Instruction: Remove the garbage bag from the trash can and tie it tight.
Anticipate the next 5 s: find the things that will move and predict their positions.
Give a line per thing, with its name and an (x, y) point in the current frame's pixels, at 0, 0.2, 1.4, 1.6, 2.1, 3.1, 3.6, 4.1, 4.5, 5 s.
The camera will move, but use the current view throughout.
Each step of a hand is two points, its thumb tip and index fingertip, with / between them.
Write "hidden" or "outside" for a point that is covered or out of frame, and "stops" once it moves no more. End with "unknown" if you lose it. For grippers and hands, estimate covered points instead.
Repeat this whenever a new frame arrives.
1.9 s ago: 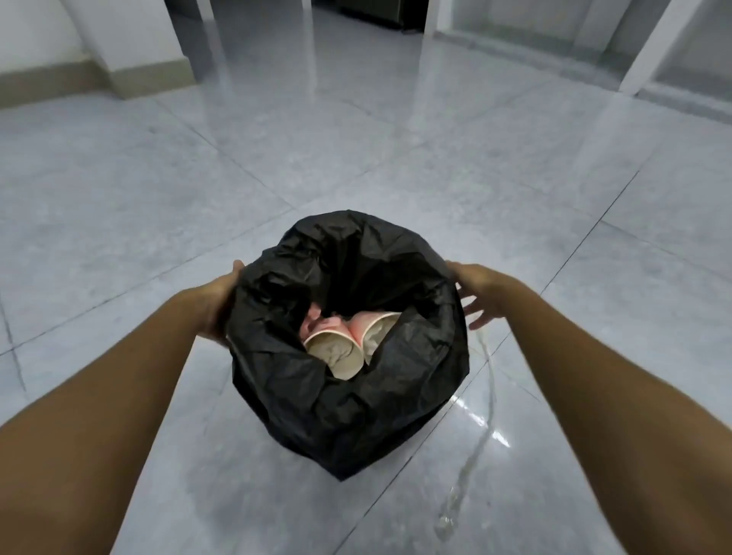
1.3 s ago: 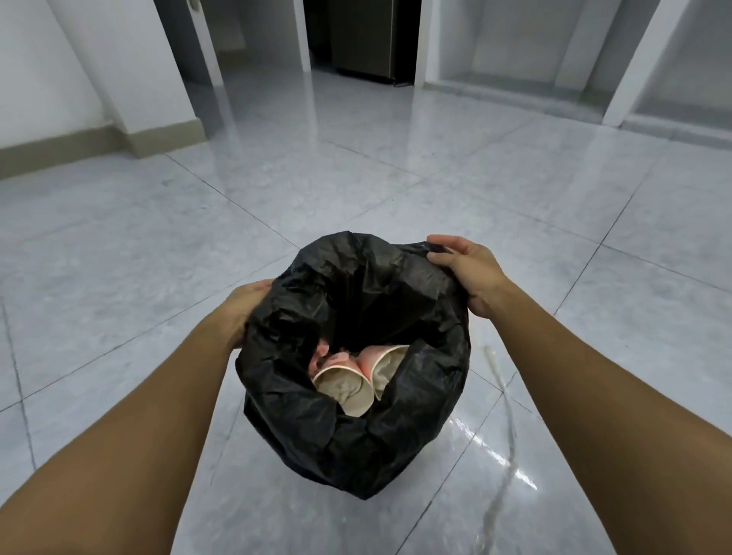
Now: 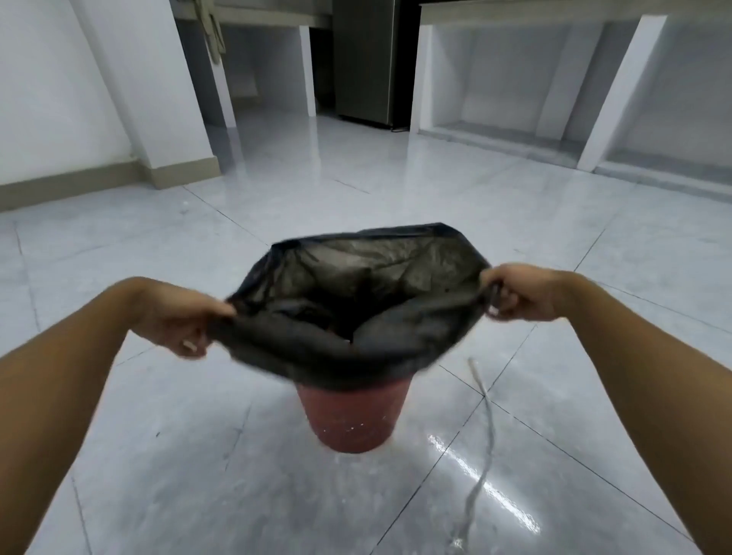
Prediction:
black garbage bag: (355, 309) (350, 284) (364, 296) (353, 291) (356, 294) (348, 297) (354, 295) (351, 295) (348, 305) (348, 305)
clear plastic tie strip: (489, 452) (489, 452) (489, 452) (489, 452) (489, 452) (495, 284) (425, 318) (339, 316) (278, 314) (350, 308)
left hand: (240, 325)/(224, 334) (204, 228)/(199, 234) (399, 287)/(401, 253) (379, 254)/(371, 229) (386, 263)/(382, 246) (372, 251)/(369, 251) (359, 252)/(354, 258) (349, 250)/(320, 238) (348, 259)/(355, 289) (357, 274)/(364, 270)
right hand: (476, 294)/(488, 288) (503, 241)/(503, 240) (390, 204)/(381, 212) (404, 188)/(388, 193) (373, 217)/(375, 206) (460, 239)/(466, 256) (391, 303)/(374, 293) (383, 267)/(402, 274) (379, 267)/(370, 295) (378, 280)/(373, 294)

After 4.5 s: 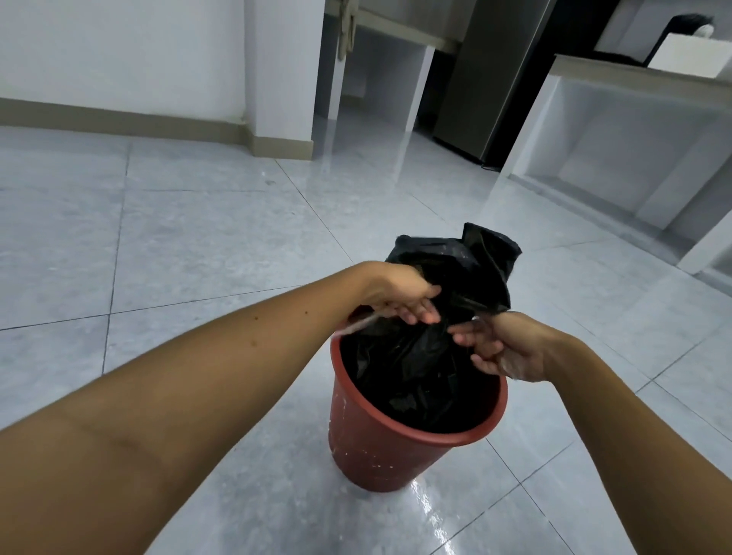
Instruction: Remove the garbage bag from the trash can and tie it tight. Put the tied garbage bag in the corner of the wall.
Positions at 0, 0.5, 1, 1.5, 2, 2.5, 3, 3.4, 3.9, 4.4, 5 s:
black garbage bag: (426, 338) (428, 338) (433, 341) (429, 349) (433, 348) (430, 353) (441, 341) (469, 209) hidden hidden outside
clear plastic tie strip: (360, 324) (445, 349) (451, 347) (462, 344) (418, 347) (507, 347) hidden hidden hidden hidden hidden
left hand: (437, 287)/(436, 322) (442, 306)/(450, 305) (452, 313)/(458, 308) (463, 335)/(464, 319) (420, 346)/(426, 339) (371, 326)/(395, 325) (448, 280)/(421, 302) (387, 167)/(406, 172) unknown
right hand: (467, 307)/(447, 333) (470, 323)/(456, 335) (452, 328)/(456, 323) (452, 324)/(452, 323) (495, 335)/(490, 344) (543, 337)/(542, 352) (469, 271)/(496, 288) (528, 183)/(528, 195) unknown

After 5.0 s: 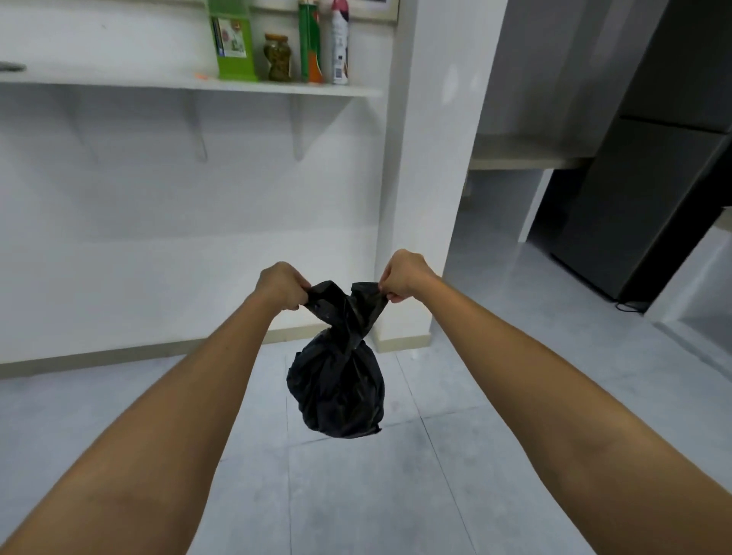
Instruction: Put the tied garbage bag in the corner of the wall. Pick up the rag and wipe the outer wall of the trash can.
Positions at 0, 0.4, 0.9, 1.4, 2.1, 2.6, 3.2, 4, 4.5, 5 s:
black garbage bag: (339, 368) (344, 310) (357, 303) (361, 314) (358, 325) (354, 335) stops
left hand: (302, 296)/(311, 291) (319, 248)/(325, 248) (342, 252)/(347, 251) (350, 282)/(353, 281) (347, 297)/(348, 296) (374, 235)/(377, 233) (473, 216)/(487, 212) outside unknown
right hand: (388, 289)/(385, 286) (376, 248)/(377, 250) (380, 257)/(377, 259) (377, 288)/(375, 292) (370, 303)/(371, 306) (400, 236)/(404, 236) (506, 229)/(530, 226) outside unknown

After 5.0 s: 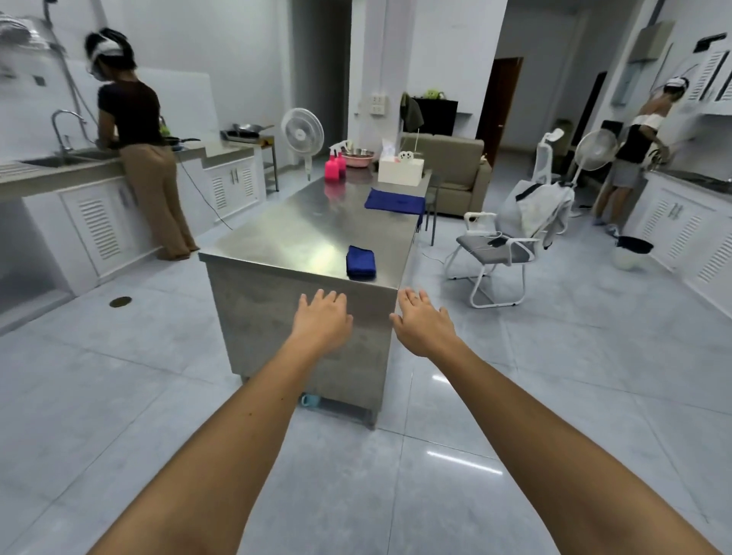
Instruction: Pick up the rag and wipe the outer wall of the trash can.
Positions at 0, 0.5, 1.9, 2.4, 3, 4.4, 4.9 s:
blue folded rag: (360, 262) (360, 262) (335, 277) (269, 393) (182, 532) outside outside
left hand: (347, 313)/(340, 293) (372, 269)/(363, 261) (342, 281)/(342, 287) (287, 404)/(284, 410) outside outside outside
right hand: (394, 313)/(402, 289) (406, 257)/(407, 246) (327, 266)/(323, 276) (266, 387)/(262, 402) (180, 519)/(174, 533) outside outside

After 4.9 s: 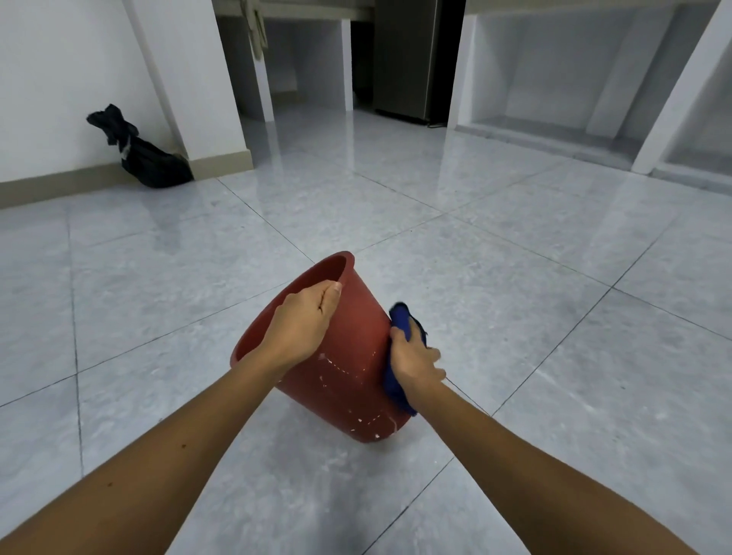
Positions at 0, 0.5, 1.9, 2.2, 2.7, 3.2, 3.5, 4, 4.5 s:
red plastic trash can: (334, 355) (354, 349) (350, 375) (352, 370) (355, 366) (362, 352) (342, 353) (343, 351) (348, 359)
blue folded rag: (399, 355) (422, 366) (374, 308) (421, 360) (425, 367) (431, 363) (369, 305) (387, 333) (398, 350)
left hand: (338, 279)/(329, 313) (280, 343)/(282, 332) (336, 270)/(326, 303) (299, 332)/(301, 350) (340, 299)/(333, 324) (306, 337)/(313, 333) (324, 308)/(318, 325) (344, 297)/(337, 316) (361, 270)/(344, 305)
right hand: (397, 327)/(406, 321) (425, 328)/(421, 330) (377, 298)/(382, 281) (422, 324)/(422, 335) (428, 331)/(423, 337) (438, 333)/(438, 336) (366, 294)/(380, 272) (391, 310)/(402, 294) (410, 311)/(395, 327)

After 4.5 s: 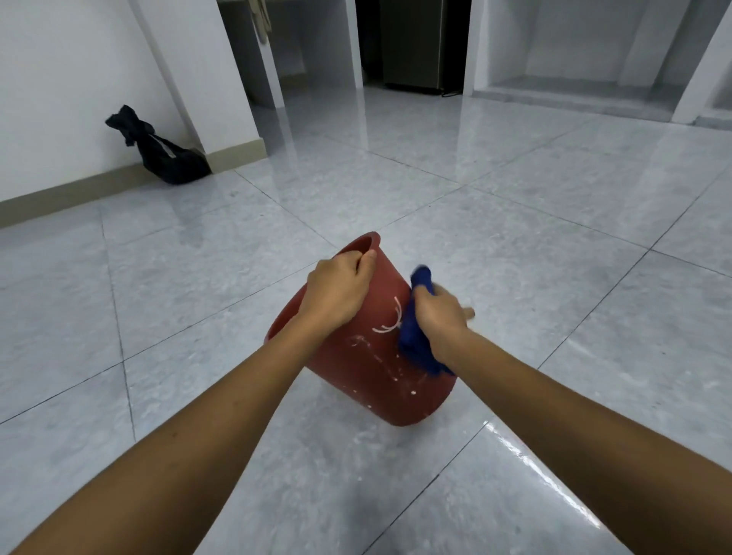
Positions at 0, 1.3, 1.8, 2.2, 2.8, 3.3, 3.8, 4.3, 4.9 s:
red plastic trash can: (366, 335) (386, 324) (374, 335) (373, 337) (373, 333) (371, 335) (361, 339) (360, 336) (388, 320)
blue folded rag: (416, 324) (439, 318) (417, 307) (406, 292) (396, 280) (401, 295) (397, 313) (410, 320) (417, 283)
left hand: (372, 245)/(358, 281) (350, 268)/(356, 263) (347, 274)/(331, 309) (380, 251)/(365, 287) (362, 272)/(349, 300) (359, 239)/(356, 271) (334, 263)/(326, 293) (345, 250)/(339, 287) (358, 287)/(352, 299)
right hand: (426, 285)/(413, 301) (444, 291)/(448, 294) (417, 284)/(417, 281) (409, 271)/(409, 255) (396, 257)/(400, 240) (398, 279)/(402, 263) (390, 306)/(398, 276) (406, 313)/(417, 284) (427, 258)/(430, 254)

